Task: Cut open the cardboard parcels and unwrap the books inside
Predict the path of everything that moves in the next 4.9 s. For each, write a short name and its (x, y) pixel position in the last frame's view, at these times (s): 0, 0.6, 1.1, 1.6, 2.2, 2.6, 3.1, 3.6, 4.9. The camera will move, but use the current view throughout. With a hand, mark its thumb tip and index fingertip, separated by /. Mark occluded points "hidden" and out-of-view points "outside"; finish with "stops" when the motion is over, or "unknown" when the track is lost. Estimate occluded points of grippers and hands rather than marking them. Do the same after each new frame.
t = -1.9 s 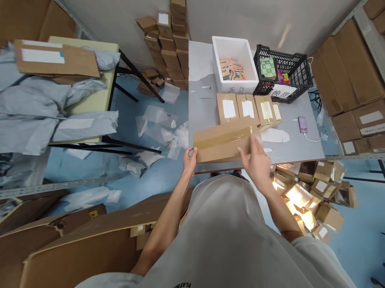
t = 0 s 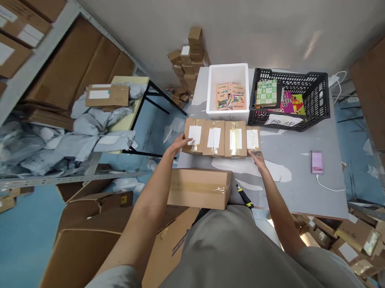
black and yellow utility knife: (244, 196) (245, 195) (223, 199) (180, 191) (180, 196) (177, 197) (178, 202) (193, 200) (253, 183)
left hand: (195, 138)/(191, 136) (177, 173)/(173, 162) (165, 194)/(174, 177) (167, 201)/(175, 181) (165, 204)/(174, 183) (166, 203)/(174, 184) (165, 204)/(173, 185) (165, 200)/(173, 182) (169, 187)/(167, 178)
right hand: (248, 152)/(256, 150) (243, 189)/(245, 187) (213, 190)/(223, 186) (172, 195)/(176, 189) (173, 200)/(175, 192) (169, 202)/(171, 193) (165, 206)/(171, 197) (180, 204)/(183, 195) (249, 184)/(251, 188)

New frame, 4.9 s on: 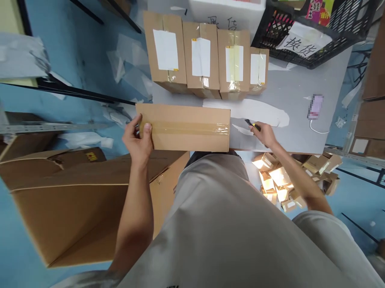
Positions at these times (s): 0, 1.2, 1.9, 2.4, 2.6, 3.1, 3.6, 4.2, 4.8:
long taped cardboard box: (185, 128) (224, 130) (209, 132) (206, 133) (206, 133) (205, 134) (214, 131) (216, 128) (214, 128)
black and yellow utility knife: (254, 126) (264, 128) (186, 151) (182, 147) (182, 148) (186, 155) (267, 148) (260, 142) (253, 138)
right hand: (250, 126)/(251, 130) (259, 128)/(260, 132) (180, 158)/(189, 142) (176, 152)/(185, 136) (176, 152)/(185, 136) (183, 171)/(190, 155) (260, 148)/(259, 149) (257, 146)/(258, 133) (253, 144)/(254, 131)

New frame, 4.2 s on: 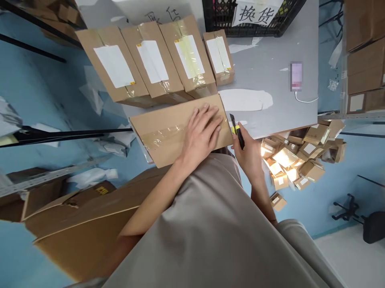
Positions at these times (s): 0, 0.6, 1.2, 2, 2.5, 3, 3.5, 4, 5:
long taped cardboard box: (180, 130) (179, 130) (180, 129) (178, 133) (170, 128) (190, 134) (158, 144) (155, 145) (160, 143)
black and yellow utility knife: (237, 130) (229, 128) (232, 138) (229, 125) (228, 117) (226, 129) (164, 150) (155, 149) (156, 147)
left hand: (225, 129)/(226, 120) (221, 130)/(223, 121) (219, 131)/(221, 119) (116, 129)/(111, 120) (120, 134)/(129, 142) (154, 131)/(163, 135) (138, 162)/(141, 138) stops
right hand: (234, 135)/(234, 122) (230, 134)/(229, 120) (236, 149)/(235, 139) unknown

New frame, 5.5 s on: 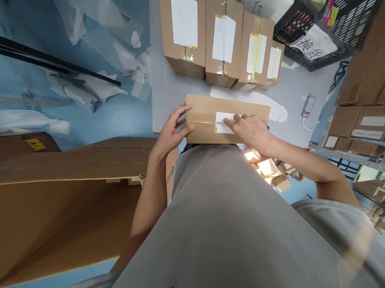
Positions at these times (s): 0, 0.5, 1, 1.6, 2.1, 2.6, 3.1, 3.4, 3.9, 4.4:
long taped cardboard box: (226, 120) (229, 119) (223, 122) (218, 122) (228, 122) (239, 117) (237, 117) (234, 115) stops
black and yellow utility knife: (235, 124) (251, 124) (275, 128) (262, 128) (278, 127) (281, 118) (236, 134) (210, 131) (208, 129) (209, 146)
left hand: (195, 127)/(191, 108) (209, 110)/(201, 106) (206, 111)/(196, 107) (201, 106)/(185, 104) (181, 101)/(172, 94) (198, 96)/(202, 93) (209, 101)/(210, 91) (207, 100)/(209, 93) (207, 101)/(210, 94) (209, 98)/(210, 91)
right hand: (240, 127)/(229, 123) (255, 130)/(246, 123) (283, 134)/(271, 127) (255, 122)/(257, 129) (271, 120)/(270, 130) (271, 114)/(273, 122) (230, 140)/(233, 128) (206, 138)/(211, 124) (203, 138)/(213, 126) (208, 158)/(213, 146)

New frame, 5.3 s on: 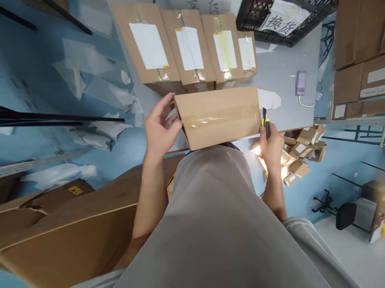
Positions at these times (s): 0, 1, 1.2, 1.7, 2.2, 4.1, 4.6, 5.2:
long taped cardboard box: (219, 117) (226, 110) (225, 111) (225, 111) (225, 108) (214, 114) (214, 120) (213, 120)
black and yellow utility knife: (266, 123) (259, 119) (259, 118) (262, 119) (257, 112) (258, 108) (263, 107) (263, 103)
left hand: (186, 118)/(175, 93) (257, 114)/(257, 104) (257, 114)/(257, 103) (257, 115)/(258, 103) (255, 113)/(254, 104) unknown
right hand: (263, 127)/(262, 125) (263, 124)/(256, 110) (263, 124)/(256, 109) (265, 125)/(258, 110) (262, 117)/(254, 107) (254, 111)/(254, 115) (257, 109)/(256, 109) (258, 105)/(258, 107)

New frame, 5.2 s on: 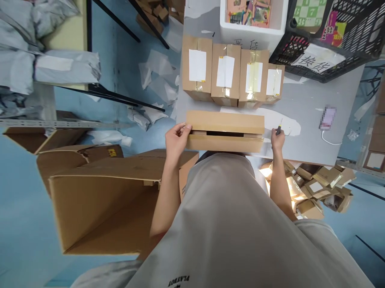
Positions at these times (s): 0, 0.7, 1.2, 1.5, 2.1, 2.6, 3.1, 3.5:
black and yellow utility knife: (279, 129) (274, 132) (271, 135) stops
left hand: (190, 124)/(188, 125) (190, 134)/(178, 122) (188, 141)/(170, 127) (192, 159)/(193, 149) (188, 150)/(180, 130) (220, 142)/(219, 139) (233, 143)/(237, 132) (242, 142)/(249, 135)
right hand: (274, 129)/(274, 131) (243, 134)/(240, 121) (249, 101)/(255, 106) (241, 94)/(261, 98) (251, 99)/(255, 99) (248, 146)/(250, 144) (255, 147)/(251, 146) (257, 146)/(251, 149)

